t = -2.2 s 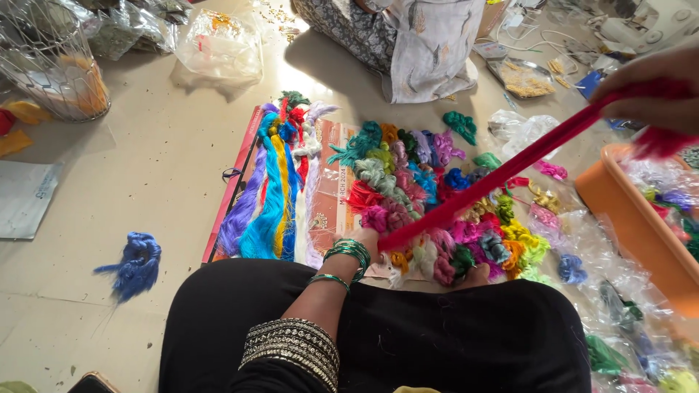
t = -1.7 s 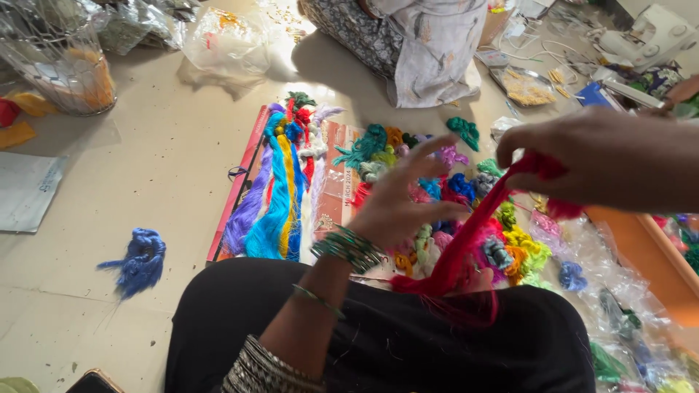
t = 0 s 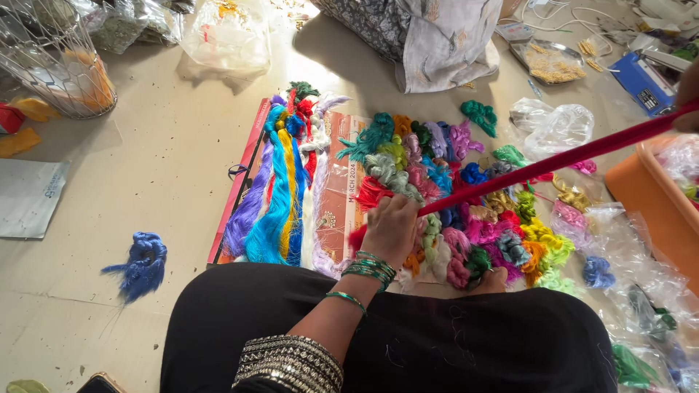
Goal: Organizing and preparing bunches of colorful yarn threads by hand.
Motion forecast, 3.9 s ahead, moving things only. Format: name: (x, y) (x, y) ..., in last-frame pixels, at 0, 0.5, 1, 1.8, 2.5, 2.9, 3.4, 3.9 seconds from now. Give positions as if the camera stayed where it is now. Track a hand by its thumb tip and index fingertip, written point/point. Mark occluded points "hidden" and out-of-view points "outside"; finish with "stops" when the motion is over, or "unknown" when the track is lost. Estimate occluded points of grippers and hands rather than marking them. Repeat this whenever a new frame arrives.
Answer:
crimson red yarn bunch: (546, 166) (564, 220) (596, 279) (561, 219) (469, 205) (407, 240) (412, 188) (398, 189)
left hand: (421, 219)/(417, 209) (397, 265)/(400, 248) (393, 278)/(399, 273) (485, 255)/(496, 270) (393, 200)/(395, 219) (372, 189)/(386, 194) (394, 185)/(416, 211) (399, 186)/(408, 194)

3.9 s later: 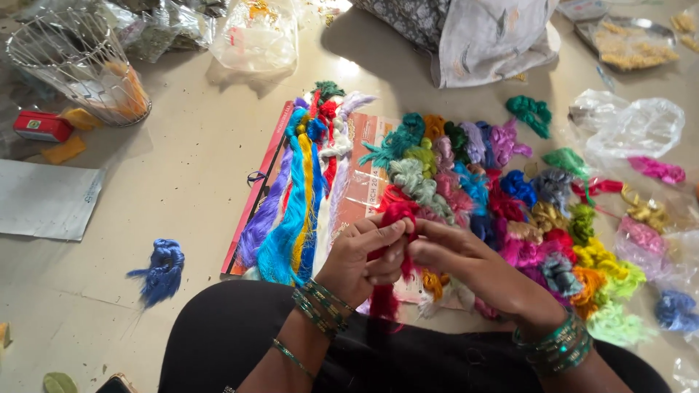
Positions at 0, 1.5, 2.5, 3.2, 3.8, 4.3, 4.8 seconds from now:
crimson red yarn bunch: (398, 224) (403, 227) (407, 228) (413, 232) (417, 233) stops
left hand: (395, 223)/(406, 234) (406, 238)/(413, 228) (400, 233)/(411, 222) (412, 245)/(402, 219) (410, 235)/(411, 231) (406, 232)/(411, 240) (398, 226)/(408, 231)
right hand: (422, 248)/(408, 228) (425, 245)/(416, 241) (422, 242)/(419, 225) (426, 242)/(412, 233) (428, 242)/(416, 232) (431, 237)/(420, 226) (441, 238)/(420, 211)

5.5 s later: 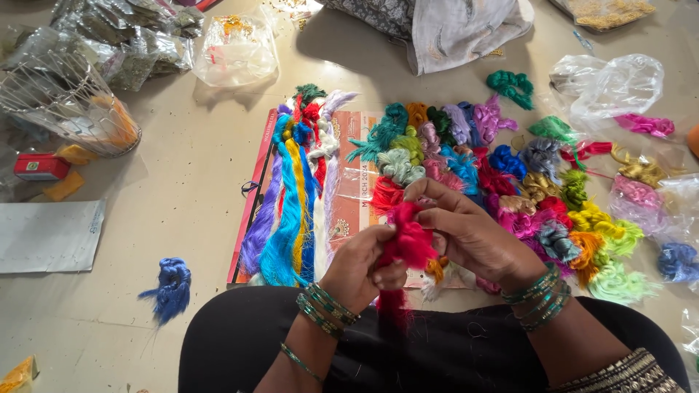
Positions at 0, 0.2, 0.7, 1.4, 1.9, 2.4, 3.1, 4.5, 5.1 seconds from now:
crimson red yarn bunch: (406, 238) (402, 240) (392, 230) (402, 225) (407, 221) (426, 212) (415, 216) (429, 207) (436, 203)
left hand: (393, 229)/(405, 252) (382, 224)/(394, 235) (366, 217)/(374, 232) (389, 218)/(398, 228) (381, 208)/(390, 228) (394, 221)/(406, 215) (395, 224)/(403, 202) (387, 212)/(411, 199) (393, 216)/(412, 208)
right hand: (420, 217)/(411, 200) (424, 216)/(419, 202) (426, 211)/(411, 214) (413, 198)/(404, 214) (428, 193)/(412, 214) (454, 177)/(433, 199) (435, 195)/(419, 212) (460, 174)/(441, 195) (469, 169)/(450, 188)

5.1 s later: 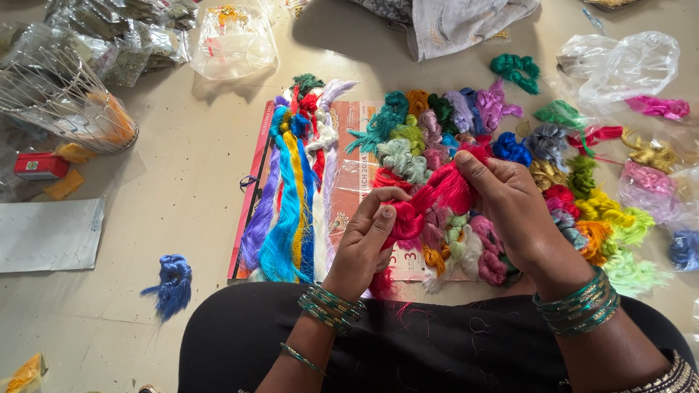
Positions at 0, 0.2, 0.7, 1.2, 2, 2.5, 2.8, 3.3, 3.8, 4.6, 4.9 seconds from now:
crimson red yarn bunch: (433, 193) (437, 192) (447, 184) (445, 181) (455, 173) (456, 169) (446, 187) (455, 174) (477, 182) (440, 189) (457, 181)
left hand: (389, 208)/(408, 199) (392, 208)/(406, 203) (395, 209)/(409, 207) (388, 204)/(393, 233) (412, 225)/(417, 214) (400, 245)/(394, 225) (435, 237)/(414, 191) (393, 230)/(391, 230) (401, 279)/(402, 273) (431, 236)/(434, 209) (431, 230)/(450, 226)
right hand: (466, 158)/(447, 177) (476, 152)/(451, 166) (506, 135)/(482, 153) (507, 134)/(485, 148) (536, 122)/(511, 137) (534, 121)/(512, 152) (482, 144)/(459, 171) (556, 115)/(530, 136) (594, 102)/(564, 116) (488, 148)/(463, 159) (524, 130)/(504, 143)

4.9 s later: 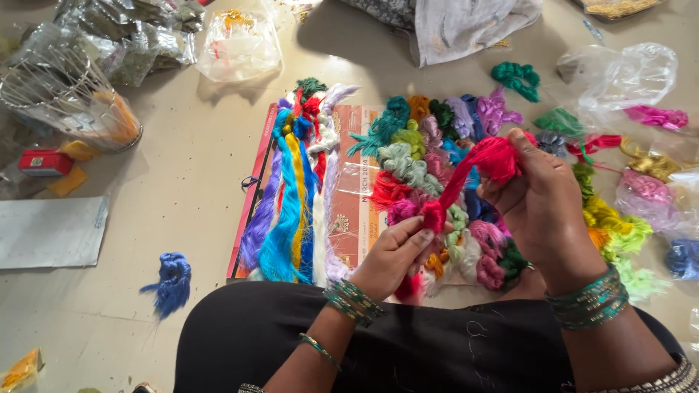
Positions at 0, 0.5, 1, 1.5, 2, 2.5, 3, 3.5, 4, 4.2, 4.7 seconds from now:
crimson red yarn bunch: (457, 183) (457, 179) (412, 197) (403, 192) (403, 204) (385, 223) (392, 242) (380, 252) (385, 241) (391, 241) (388, 226)
left hand: (429, 232)/(448, 228) (431, 234)/(424, 237) (417, 217)/(423, 210) (394, 219)/(391, 198) (393, 218)/(386, 196) (382, 214)/(378, 200) (379, 216)/(385, 220) (378, 225)/(365, 231) (379, 213)/(386, 218) (379, 218)/(386, 231) (379, 208)/(384, 214)
right hand: (522, 135)/(503, 147) (514, 134)/(493, 151) (483, 153)/(479, 148) (409, 207)/(410, 177) (412, 207)/(410, 188) (389, 227)/(386, 200) (399, 220)/(392, 212) (384, 257)/(384, 228) (396, 232)/(402, 215) (406, 235)/(402, 221) (395, 235)/(404, 214)

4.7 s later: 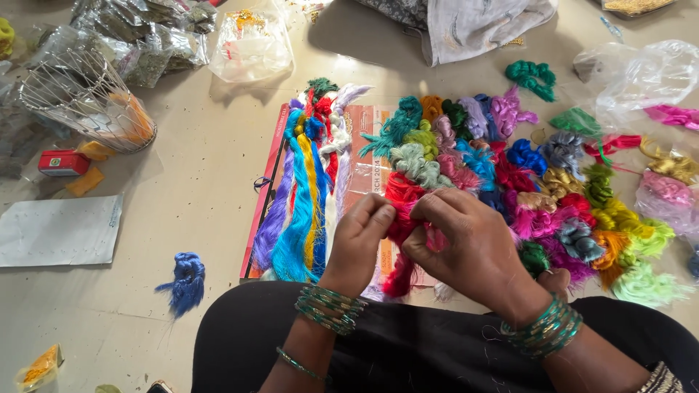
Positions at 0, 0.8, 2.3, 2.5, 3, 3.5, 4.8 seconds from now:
crimson red yarn bunch: (402, 229) (406, 213) (415, 236) (400, 233) (419, 240) (397, 212) (403, 212)
left hand: (393, 210)/(398, 216) (374, 191)/(386, 192) (394, 217)/(394, 243) (376, 197)/(387, 222) (394, 225)/(400, 242) (351, 187)/(367, 206) (353, 191)/(365, 198)
right hand: (409, 238)/(419, 217) (427, 218)/(427, 206) (421, 226)/(408, 204) (415, 225)/(405, 203) (432, 214)/(423, 207) (444, 213)/(434, 200) (449, 209)/(445, 207)

